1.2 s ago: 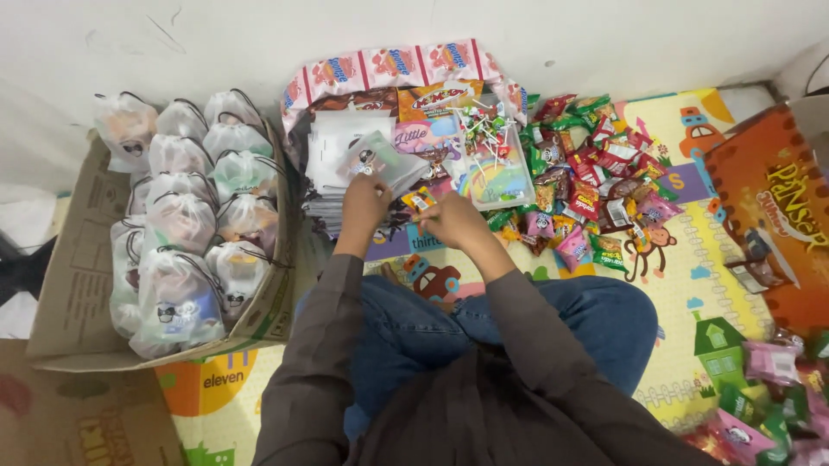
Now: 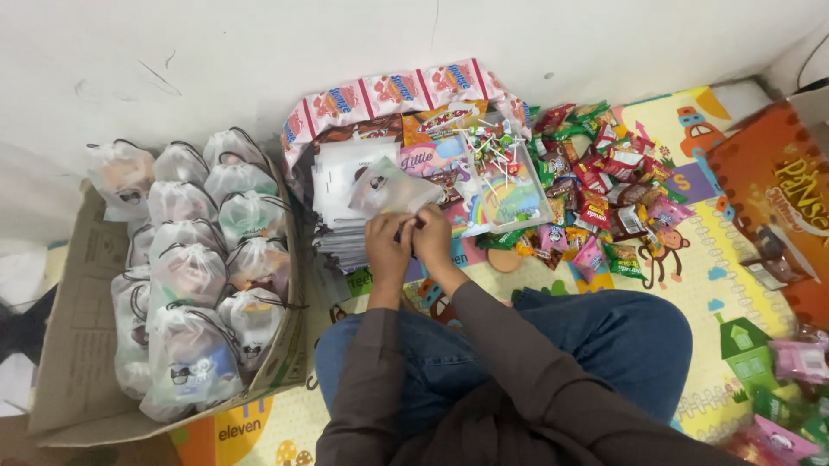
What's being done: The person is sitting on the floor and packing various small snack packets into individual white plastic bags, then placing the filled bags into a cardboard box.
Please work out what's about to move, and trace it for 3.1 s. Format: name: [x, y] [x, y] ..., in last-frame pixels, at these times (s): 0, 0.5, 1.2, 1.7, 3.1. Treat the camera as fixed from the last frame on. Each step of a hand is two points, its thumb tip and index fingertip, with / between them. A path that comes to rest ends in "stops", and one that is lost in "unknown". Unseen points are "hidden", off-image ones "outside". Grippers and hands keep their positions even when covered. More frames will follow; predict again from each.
left hand: [414, 220]/[413, 217] [413, 217]/[409, 214] [418, 208]/[414, 198] [415, 218]/[419, 210] [373, 237]/[376, 226]
right hand: [409, 222]/[415, 224] [467, 212]/[453, 203] [473, 202]/[474, 202] [416, 206]/[419, 213] [454, 196]/[450, 199]

